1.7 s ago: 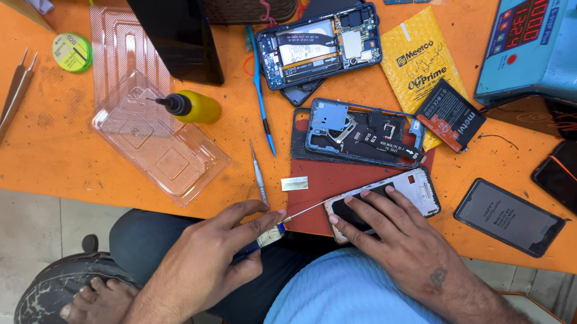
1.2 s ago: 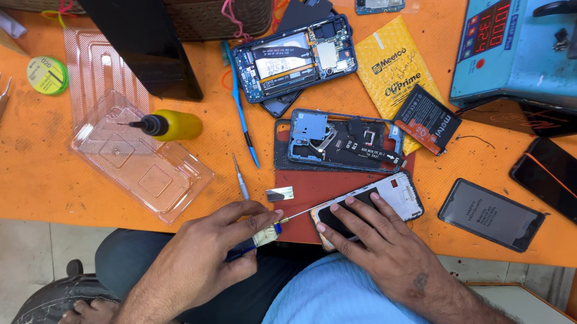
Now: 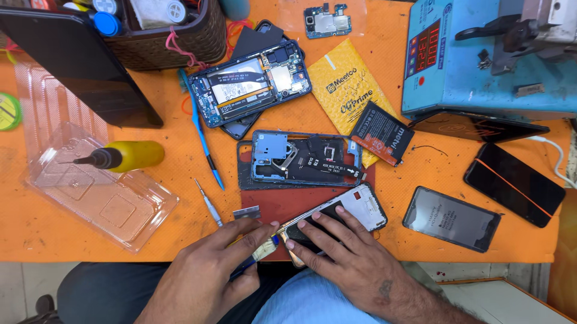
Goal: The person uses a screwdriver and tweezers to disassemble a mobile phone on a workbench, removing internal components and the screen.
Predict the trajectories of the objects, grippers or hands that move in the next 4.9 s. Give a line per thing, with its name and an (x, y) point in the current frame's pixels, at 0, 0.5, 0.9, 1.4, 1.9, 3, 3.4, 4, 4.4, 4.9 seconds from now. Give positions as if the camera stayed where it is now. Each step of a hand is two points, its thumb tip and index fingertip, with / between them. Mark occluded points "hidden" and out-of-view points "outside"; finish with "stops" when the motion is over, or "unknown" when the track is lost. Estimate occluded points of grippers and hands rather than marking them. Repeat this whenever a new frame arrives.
yellow and blue electric screwdriver: (261, 251) (266, 247) (273, 244) (271, 249) (278, 235) (302, 225) (300, 225) (265, 249) (233, 271) (210, 290)
left hand: (251, 275)/(271, 225) (256, 271)/(274, 225) (267, 268)/(281, 217) (261, 271)/(281, 223) (273, 259)/(290, 210) (299, 252)/(311, 201) (298, 251)/(310, 200) (258, 276)/(275, 223) (223, 297)/(243, 245) (201, 319)/(217, 264)

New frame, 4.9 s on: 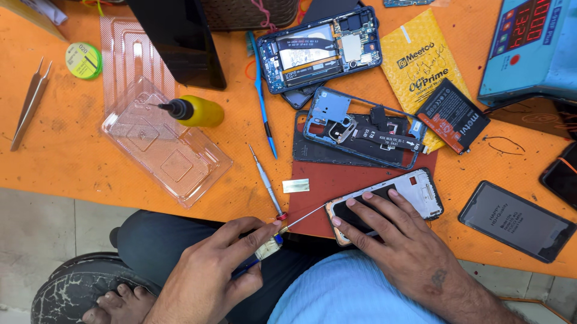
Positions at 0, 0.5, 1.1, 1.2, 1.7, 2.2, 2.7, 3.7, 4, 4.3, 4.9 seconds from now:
yellow and blue electric screwdriver: (265, 250) (263, 249) (312, 221) (320, 218) (359, 200) (330, 230) (281, 244) (299, 214) (308, 207) (311, 204) (317, 206)
silver phone chassis with black panel: (383, 206) (383, 207) (388, 209) (391, 209) (394, 207) (397, 234) (376, 257) (383, 257) stops
left hand: (253, 275)/(274, 227) (255, 270)/(276, 223) (302, 245)/(327, 195) (310, 242)/(334, 193) (358, 224)/(371, 177) (323, 253)/(343, 205) (273, 268)/(292, 219) (285, 240)/(319, 194) (293, 231)/(326, 190) (295, 227)/(329, 188) (301, 230)/(337, 190)
right hand: (372, 246)/(340, 222) (371, 247)/(339, 222) (362, 248)/(349, 223) (359, 249)/(347, 222) (366, 249)/(357, 216) (380, 266)/(366, 244) (379, 289)/(365, 277) (388, 281)/(367, 263) stops

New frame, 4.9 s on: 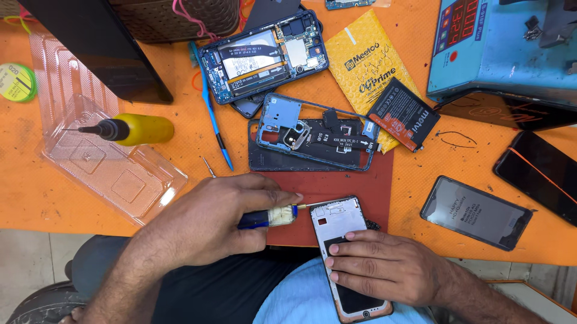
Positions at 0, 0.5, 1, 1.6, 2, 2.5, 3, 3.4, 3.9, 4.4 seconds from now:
yellow and blue electric screwdriver: (276, 217) (260, 223) (240, 248) (241, 271) (238, 269) (239, 276) (236, 266) (236, 254) (253, 236) (185, 243)
silver phone chassis with black panel: (351, 259) (351, 261) (350, 261) (345, 269) (381, 251) (348, 222) (349, 225) (349, 224) (347, 224) (343, 231)
left hand: (261, 244)/(296, 199) (244, 253)/(278, 202) (225, 280)/(250, 225) (225, 304)/(245, 248) (224, 302)/(239, 246) (221, 312)/(235, 256) (224, 288)/(236, 242) (224, 285)/(241, 234) (236, 272)/(260, 222) (181, 271)/(146, 236)
right hand: (354, 287)/(332, 273) (356, 288)/(332, 272) (355, 288)/(331, 269) (357, 300)/(331, 271) (368, 274)/(355, 244) (336, 246)/(316, 221) (338, 248)/(320, 223) (338, 248)/(320, 223) (338, 247)/(319, 224) (330, 244)/(314, 228)

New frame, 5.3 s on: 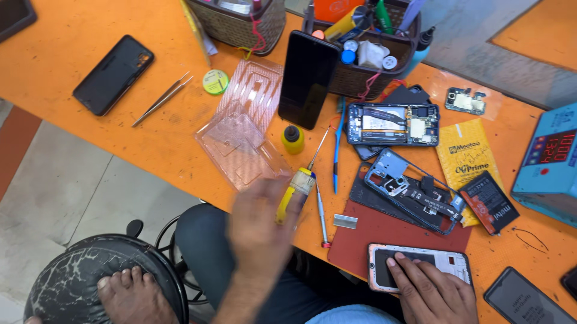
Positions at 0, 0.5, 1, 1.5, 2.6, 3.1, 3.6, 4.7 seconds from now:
metal tweezers: (163, 99) (176, 95) (214, 280) (336, 293) (368, 272) (348, 299) (332, 291) (327, 293)
left hand: (291, 191)/(274, 171) (161, 118)/(154, 107) (238, 278)/(227, 275) (369, 250)/(366, 241) (385, 250)/(381, 256) (382, 246)/(379, 245) (368, 250)/(365, 234) (363, 250)/(360, 240)
right hand: (404, 284)/(394, 262) (409, 286)/(398, 265) (408, 301)/(391, 263) (407, 296)/(392, 258) (396, 282)/(389, 255) (398, 289)/(389, 254) (400, 292)/(387, 256) (399, 285)/(388, 252)

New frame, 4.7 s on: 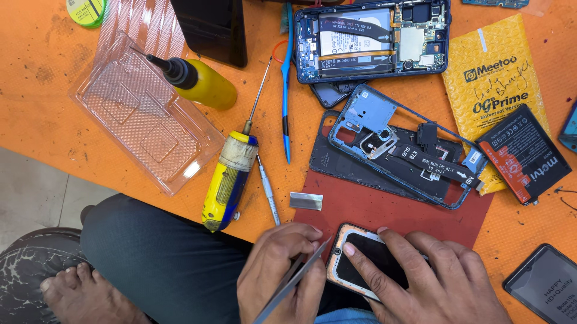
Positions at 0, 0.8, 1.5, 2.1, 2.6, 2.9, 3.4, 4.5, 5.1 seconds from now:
silver phone chassis with black panel: (399, 274) (400, 273) (408, 271) (405, 272) (406, 274) (420, 264) stops
metal tweezers: (291, 283) (294, 278) (303, 269) (287, 260) (258, 262) (268, 268) (280, 274) (334, 261) (376, 234)
left hand: (313, 254)/(303, 245) (336, 249)/(323, 235) (349, 234)/(335, 224) (345, 237)/(334, 220) (323, 246)/(312, 231) (326, 260)/(315, 242) (333, 269)/(323, 251) (369, 252)/(369, 239) (402, 234)/(401, 221)
right hand: (370, 286)/(354, 249) (372, 287)/(356, 249) (376, 284)/(359, 248) (376, 289)/(357, 250) (382, 288)/(356, 254) (392, 297)/(364, 264) (393, 289)/(370, 262) (392, 279)/(371, 258) (392, 286)/(373, 262)

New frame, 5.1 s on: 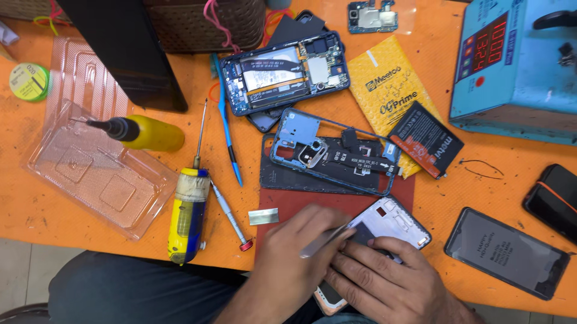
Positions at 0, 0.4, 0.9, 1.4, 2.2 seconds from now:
metal tweezers: (325, 239) (320, 237) (328, 226) (252, 254) (263, 305)
left hand: (346, 234)/(342, 223) (350, 231)/(344, 223) (358, 226)/(352, 217) (287, 261)/(283, 249) (296, 279)/(285, 267)

